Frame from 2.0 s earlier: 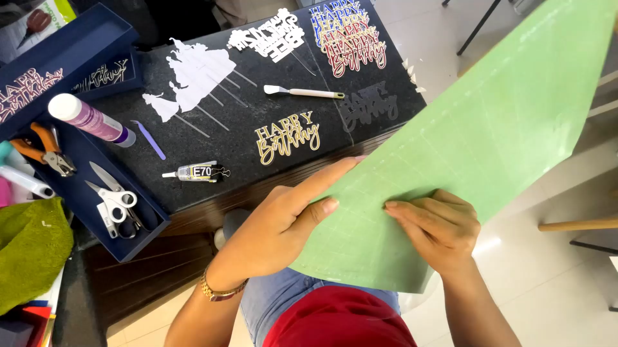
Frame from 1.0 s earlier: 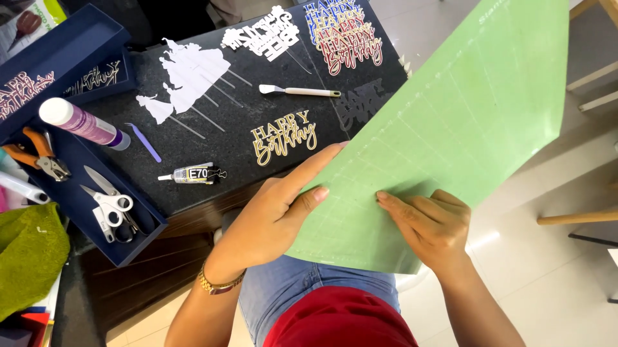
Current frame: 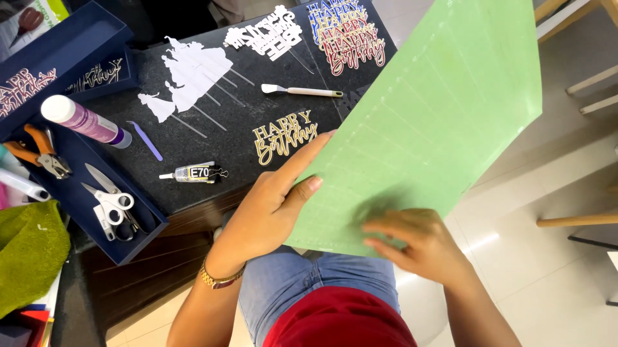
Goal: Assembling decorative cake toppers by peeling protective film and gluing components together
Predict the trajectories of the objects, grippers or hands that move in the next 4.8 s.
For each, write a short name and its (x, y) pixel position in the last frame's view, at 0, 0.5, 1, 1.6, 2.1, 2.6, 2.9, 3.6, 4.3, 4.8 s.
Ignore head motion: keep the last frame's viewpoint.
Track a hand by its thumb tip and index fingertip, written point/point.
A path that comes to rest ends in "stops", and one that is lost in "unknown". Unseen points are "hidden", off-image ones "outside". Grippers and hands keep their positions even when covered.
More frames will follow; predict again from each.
green cutting mat: (425, 130) (435, 139) (428, 132) (431, 137) (396, 118) (435, 117) (442, 112) (398, 126) (414, 121) (407, 137)
left hand: (315, 179)/(330, 133) (323, 187)/(340, 145) (313, 181)/(328, 137) (315, 184)/(330, 142) (285, 162)/(289, 116) (328, 179)/(331, 129) (338, 189)/(339, 134) (344, 192)/(353, 139) (347, 187)/(357, 137) (302, 206)/(315, 164)
right hand: (366, 243)/(364, 232) (383, 197)/(379, 195) (377, 206)/(375, 206) (380, 200)/(376, 198) (359, 265)/(356, 261) (355, 212)/(358, 201) (365, 208)/(361, 206) (361, 214)/(364, 214) (363, 219)/(367, 221) (560, 220)/(568, 225)

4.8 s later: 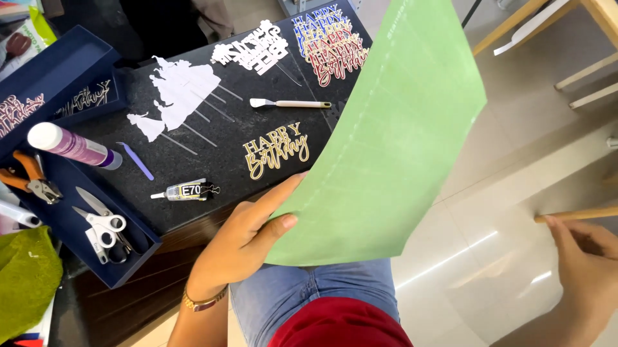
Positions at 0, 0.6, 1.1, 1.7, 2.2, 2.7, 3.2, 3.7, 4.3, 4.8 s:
green cutting mat: (391, 145) (408, 154) (400, 153) (406, 180) (417, 176) (410, 181) (386, 233) (380, 229) (382, 219) (377, 217)
clear plastic film sheet: (502, 270) (481, 268) (426, 269) (410, 260) (417, 278) (517, 274) (368, 228) (363, 233) (368, 230) (357, 225)
left hand: (291, 218)/(303, 175) (284, 227)/(289, 182) (303, 236)/(309, 193) (316, 265)/(335, 237) (305, 255)/(324, 224) (337, 173)/(342, 144) (328, 216)/(331, 213) (324, 218)/(325, 223) (326, 223)/(326, 220) (313, 245)/(314, 238)
right hand: (551, 217)/(559, 221) (540, 204)/(543, 196) (438, 201)/(434, 208) (408, 208)/(411, 205) (400, 231)/(400, 223) (581, 226)/(547, 235) (400, 173)/(400, 190) (386, 198)/(375, 187) (372, 239)/(381, 223) (383, 244)/(383, 228)

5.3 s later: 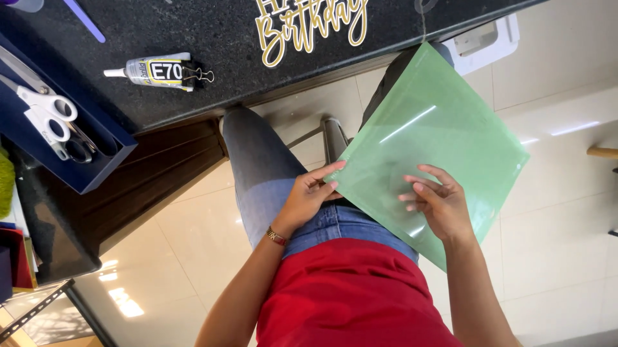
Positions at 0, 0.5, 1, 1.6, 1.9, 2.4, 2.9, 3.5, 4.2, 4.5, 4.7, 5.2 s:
green cutting mat: (428, 152) (427, 152) (427, 152) (428, 152) (429, 152) (432, 152) (435, 150) (436, 149) (442, 158) (442, 159) (443, 160) (450, 163)
clear plastic film sheet: (401, 159) (400, 162) (401, 164) (402, 164) (404, 164) (407, 170) stops
left hand: (334, 185)/(339, 165) (333, 186)/(338, 165) (333, 187)/(338, 165) (339, 184)/(339, 165) (339, 183)/(340, 165) (339, 184)/(340, 165) (340, 184)/(341, 163) (339, 183)/(340, 164) (339, 186)/(339, 165) (338, 187)/(338, 166) (337, 187)/(338, 167) (349, 184)/(337, 146)
right hand: (418, 187)/(421, 167) (417, 190)/(420, 172) (418, 191)/(421, 172) (416, 191)/(420, 173) (416, 190)/(419, 172) (412, 189)/(418, 173) (412, 187)/(419, 172) (412, 187)/(423, 169) (415, 191)/(447, 168) (415, 190)/(458, 162) (413, 191)/(458, 162) (408, 194)/(434, 168)

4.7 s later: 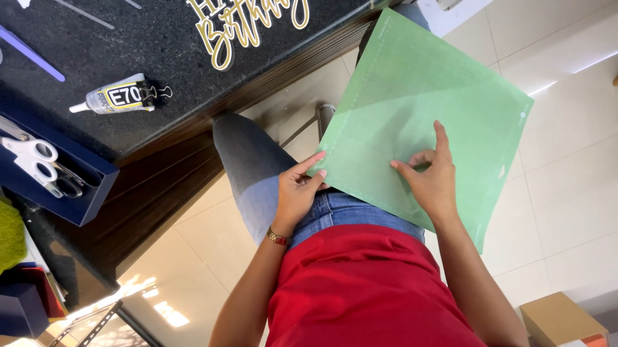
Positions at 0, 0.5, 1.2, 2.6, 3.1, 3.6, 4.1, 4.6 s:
green cutting mat: (423, 125) (427, 128) (441, 119) (431, 132) (311, 253) outside outside outside
clear plastic film sheet: (388, 147) (392, 144) (418, 122) hidden hidden outside outside outside
left hand: (321, 173)/(319, 154) (328, 169)/(310, 132) (384, 165)/(376, 153) (418, 188)/(414, 176) outside/(257, 248) outside outside outside
right hand: (396, 163)/(438, 125) (393, 168)/(415, 136) (394, 101)/(421, 80) (467, 115)/(453, 104) unknown

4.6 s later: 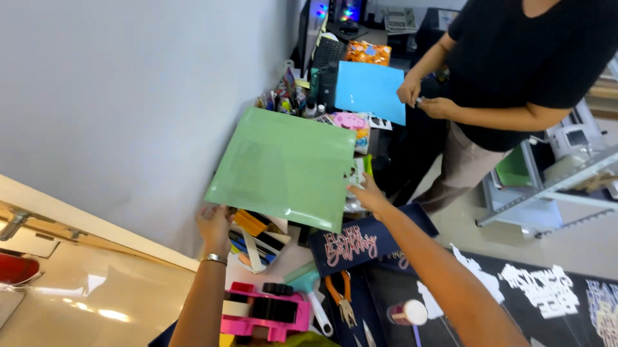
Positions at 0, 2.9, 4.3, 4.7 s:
green cutting mat: (285, 166) (400, 261) stops
left hand: (224, 205)/(205, 208) outside outside outside
right hand: (347, 187)/(363, 174) outside unknown

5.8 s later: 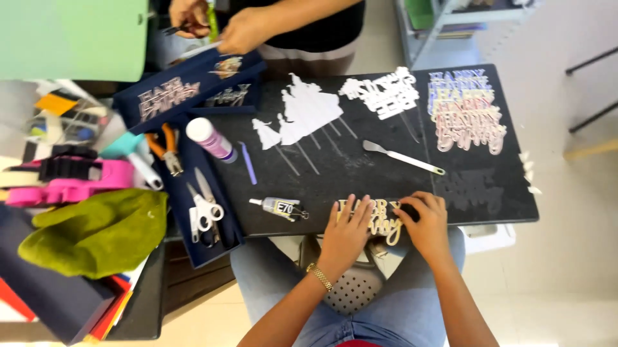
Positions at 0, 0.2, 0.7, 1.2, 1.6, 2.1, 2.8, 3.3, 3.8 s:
gold Happy Birthday topper: (370, 219) (369, 218) (371, 220) (370, 219) (380, 211) (511, 199) (492, 188) (477, 188) (460, 196)
left hand: (369, 232)/(372, 203) (371, 232)/(371, 202) (369, 231)/(371, 203) (364, 229)/(368, 204) (370, 220)/(376, 196) (491, 197)/(504, 183) (504, 223)/(494, 182) (398, 278)/(400, 266) (293, 274)/(298, 273)
right hand: (397, 210)/(402, 201) (396, 208)/(402, 201) (407, 227)/(404, 211) (405, 230)/(401, 221) (424, 233)/(418, 226) (566, 252)/(566, 254) (512, 180)/(512, 181) (491, 187)/(491, 187) (329, 195)/(327, 191)

